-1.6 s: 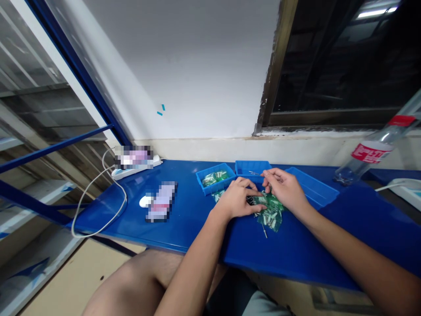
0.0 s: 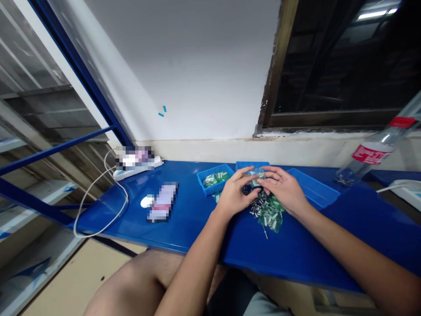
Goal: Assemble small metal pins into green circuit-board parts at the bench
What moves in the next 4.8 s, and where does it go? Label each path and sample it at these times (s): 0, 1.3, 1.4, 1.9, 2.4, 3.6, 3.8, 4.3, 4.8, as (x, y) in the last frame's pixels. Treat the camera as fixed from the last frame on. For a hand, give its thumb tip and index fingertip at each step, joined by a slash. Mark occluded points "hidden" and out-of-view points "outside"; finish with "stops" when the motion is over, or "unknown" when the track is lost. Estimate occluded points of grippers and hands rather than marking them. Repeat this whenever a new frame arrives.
left hand: (259, 189)/(262, 177) (254, 182)/(251, 169) (254, 181)/(250, 169) (255, 183)/(254, 176) (251, 179)/(249, 175) (249, 179)/(250, 176) (246, 180)/(252, 180) (252, 180)/(254, 178) (234, 179)/(234, 180)
right hand: (259, 181)/(262, 169) (257, 181)/(258, 173) (256, 183)/(256, 177) (254, 187)/(254, 179) (258, 181)/(258, 173) (258, 181)/(258, 176) (264, 179)/(261, 178) (262, 181)/(256, 181) (256, 187)/(249, 185)

